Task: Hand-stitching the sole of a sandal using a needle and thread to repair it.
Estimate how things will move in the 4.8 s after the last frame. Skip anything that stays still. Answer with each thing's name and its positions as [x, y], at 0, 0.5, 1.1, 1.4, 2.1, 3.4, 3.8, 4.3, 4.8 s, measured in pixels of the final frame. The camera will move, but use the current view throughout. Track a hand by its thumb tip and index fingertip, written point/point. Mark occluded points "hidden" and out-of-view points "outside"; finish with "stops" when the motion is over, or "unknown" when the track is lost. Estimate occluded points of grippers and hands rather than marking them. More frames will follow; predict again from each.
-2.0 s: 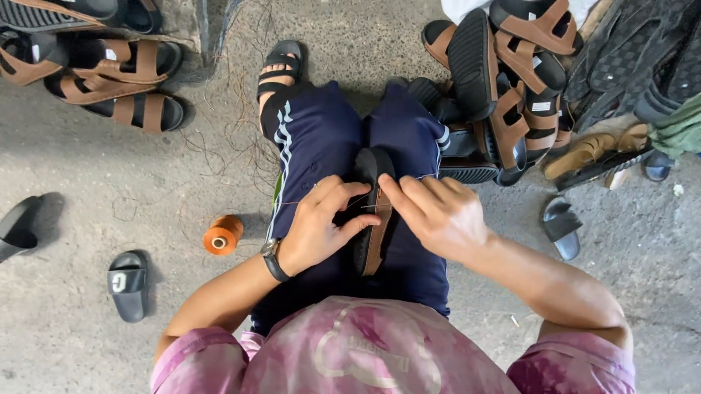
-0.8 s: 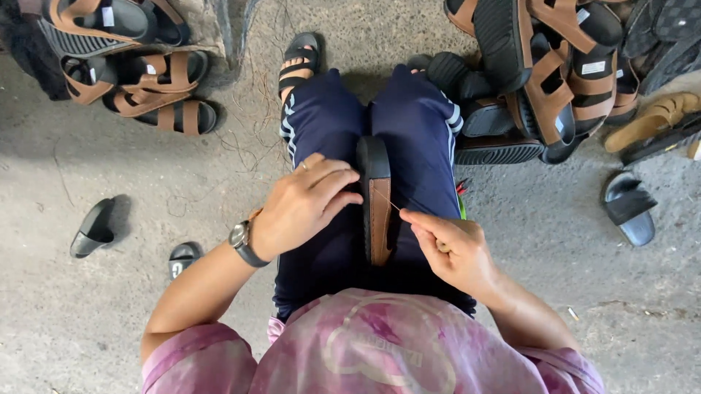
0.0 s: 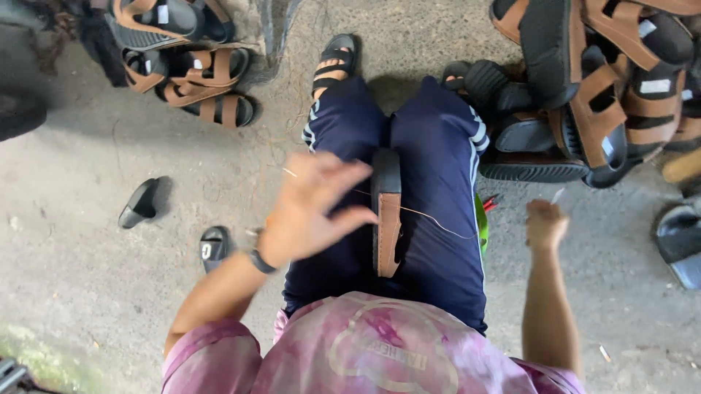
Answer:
brown sandal with black sole: [387, 213] [387, 213] [387, 213] [387, 213] [387, 213] [379, 217] [394, 194] [304, 171] [319, 192]
wooden-handled stitching awl: [552, 204] hidden hidden hidden [456, 241] [362, 225] [528, 187] [527, 197] [526, 206]
red thread snips: [490, 202] [490, 208] [410, 296] [322, 282] [381, 248] hidden [506, 192] [497, 222] [490, 244]
length of orange thread: [433, 220] [433, 220] [340, 204] [326, 200] hidden [300, 196] [313, 223] hidden hidden
left hand: [372, 210]/[362, 169] [402, 225]/[401, 189] [347, 227]/[353, 224] [343, 234]/[350, 235] [324, 226]/[334, 232] [363, 211]/[350, 208] [394, 255]/[364, 190] [292, 204]/[293, 170] [285, 203]/[285, 169]
right hand: [529, 203]/[533, 203] [476, 205]/[477, 214] [441, 236]/[439, 214] [390, 211]/[392, 195] [424, 228]/[432, 207] [377, 192]/[371, 196] [500, 192]/[509, 182] [484, 217]/[483, 229] [502, 210]/[516, 210]

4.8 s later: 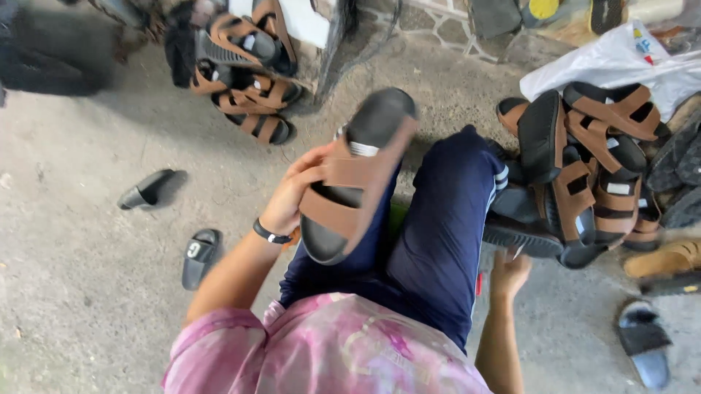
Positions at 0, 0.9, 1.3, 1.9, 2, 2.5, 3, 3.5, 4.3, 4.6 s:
brown sandal with black sole: [356, 177] [401, 205] [406, 206] [402, 200] [404, 199] [412, 198] [399, 198] [403, 198] stops
wooden-handled stitching awl: [515, 254] [419, 266] [402, 282] hidden hidden hidden [407, 275] hidden hidden hidden
length of orange thread: hidden [318, 245] [318, 241] [314, 238] [314, 236] [320, 237] [319, 246] [424, 271] hidden hidden
left hand: [334, 169]/[339, 146] [380, 283]/[379, 232] [384, 283]/[382, 231] [384, 280]/[385, 232] [386, 280]/[387, 233] [391, 282]/[392, 236] [374, 270]/[370, 273] [363, 267]/[359, 267] [382, 275]/[385, 230] [388, 272]/[390, 233]
right hand: [493, 254]/[506, 256] [393, 253]/[405, 234] [413, 288]/[406, 274] [414, 276]/[393, 262] [416, 275]/[396, 262] [415, 278]/[408, 266] [399, 280]/[406, 263] outside [416, 269]/[397, 254] [417, 264]/[396, 252]

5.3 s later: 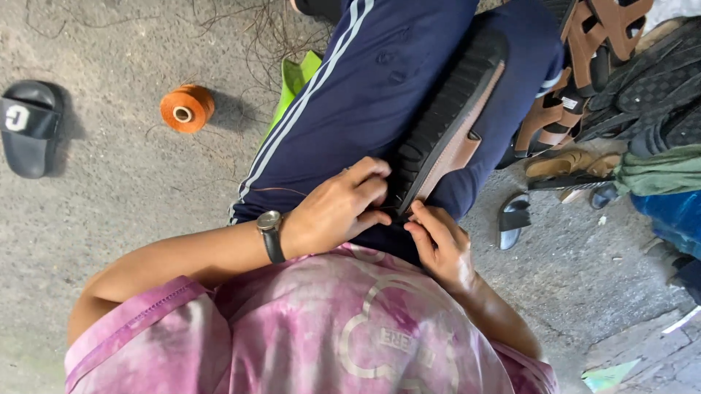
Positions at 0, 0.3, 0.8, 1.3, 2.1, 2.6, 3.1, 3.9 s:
brown sandal with black sole: [449, 129] [446, 130] [447, 129] [447, 136] [467, 142] [452, 143] [446, 149] [444, 140]
wooden-handled stitching awl: hidden hidden hidden [418, 224] [446, 261] [438, 265] [431, 268] hidden
length of orange thread: [283, 190] [285, 198] [339, 203] [391, 207] [336, 197] [417, 223] [407, 235] [415, 169]
left hand: [389, 219]/[382, 197] [391, 221]/[386, 204] [392, 220]/[410, 175] [387, 216]/[395, 203] [427, 256]/[409, 251] [405, 236]/[449, 195] [384, 229]/[361, 231] [400, 111]/[425, 85]
right hand: [409, 223]/[413, 201] [412, 226]/[410, 205] [411, 220]/[406, 202] [404, 227]/[415, 212] [420, 259]/[421, 247] [629, 338]/[633, 308] [417, 259]/[417, 237] [445, 226]/[423, 214]

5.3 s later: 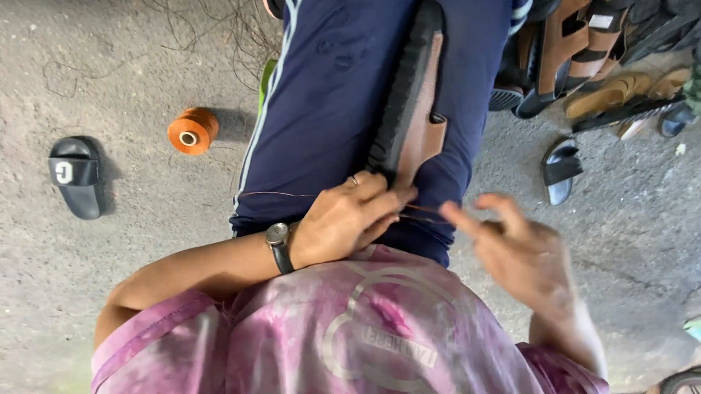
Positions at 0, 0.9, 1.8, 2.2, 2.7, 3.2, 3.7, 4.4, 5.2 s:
brown sandal with black sole: [413, 112] [423, 111] [417, 109] [415, 109] [415, 111] [411, 110] [428, 96] [419, 105] [415, 106]
wooden-handled stitching awl: hidden [437, 239] hidden hidden hidden hidden [454, 231] [430, 212] [405, 193]
length of orange thread: [422, 210] [278, 178] [296, 147] [287, 145] [278, 191] [425, 209] [288, 162] [312, 131] [381, 180]
left hand: [396, 218]/[401, 202] [403, 193]/[403, 215] [386, 208]/[388, 164] [386, 204]/[364, 186] [392, 202]/[386, 199] [395, 226]/[387, 220] [410, 182]/[417, 206] [387, 200]/[389, 154] [378, 196]/[380, 187]
right hand: [474, 228]/[442, 210] [417, 240]/[415, 209] [433, 207]/[406, 187] [407, 204]/[400, 190] [451, 217]/[418, 190] [534, 219]/[557, 194] [429, 226]/[419, 215] [436, 199]/[410, 181] [408, 202]/[410, 182]

